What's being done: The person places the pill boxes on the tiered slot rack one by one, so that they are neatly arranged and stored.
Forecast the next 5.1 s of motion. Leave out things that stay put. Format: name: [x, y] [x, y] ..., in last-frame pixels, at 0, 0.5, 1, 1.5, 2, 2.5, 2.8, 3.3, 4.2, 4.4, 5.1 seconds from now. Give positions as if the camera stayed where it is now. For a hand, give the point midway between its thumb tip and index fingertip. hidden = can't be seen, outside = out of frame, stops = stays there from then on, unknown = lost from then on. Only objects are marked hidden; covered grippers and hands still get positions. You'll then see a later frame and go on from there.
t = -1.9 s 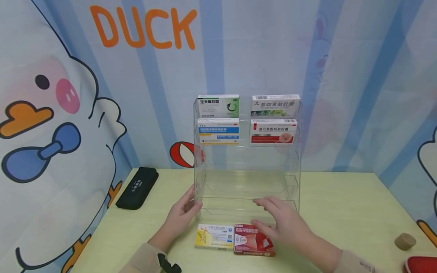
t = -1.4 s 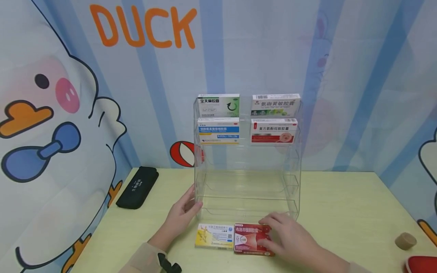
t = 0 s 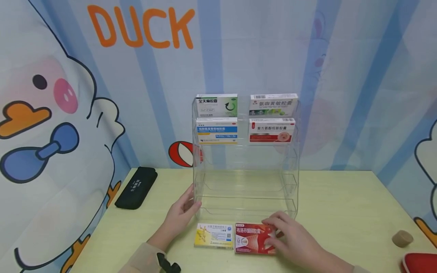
red pill box: [255, 238] [255, 229] [260, 196] [248, 165] [236, 153] [226, 155] [222, 156] [215, 157] stops
right hand: [258, 224] [261, 217] [268, 190] [258, 163] [244, 151] [234, 153] [230, 154] [224, 154] [226, 168] [225, 179] [223, 205]

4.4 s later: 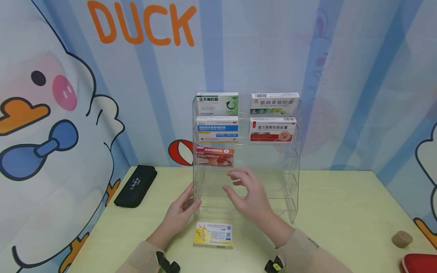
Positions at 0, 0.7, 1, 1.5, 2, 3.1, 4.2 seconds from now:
yellow and white pill box: [213, 234] [213, 234] [213, 234] [213, 234] [213, 233] [229, 226] [258, 166]
right hand: [225, 178] [223, 205] [225, 216] [223, 224] [222, 226] [236, 215] [267, 162]

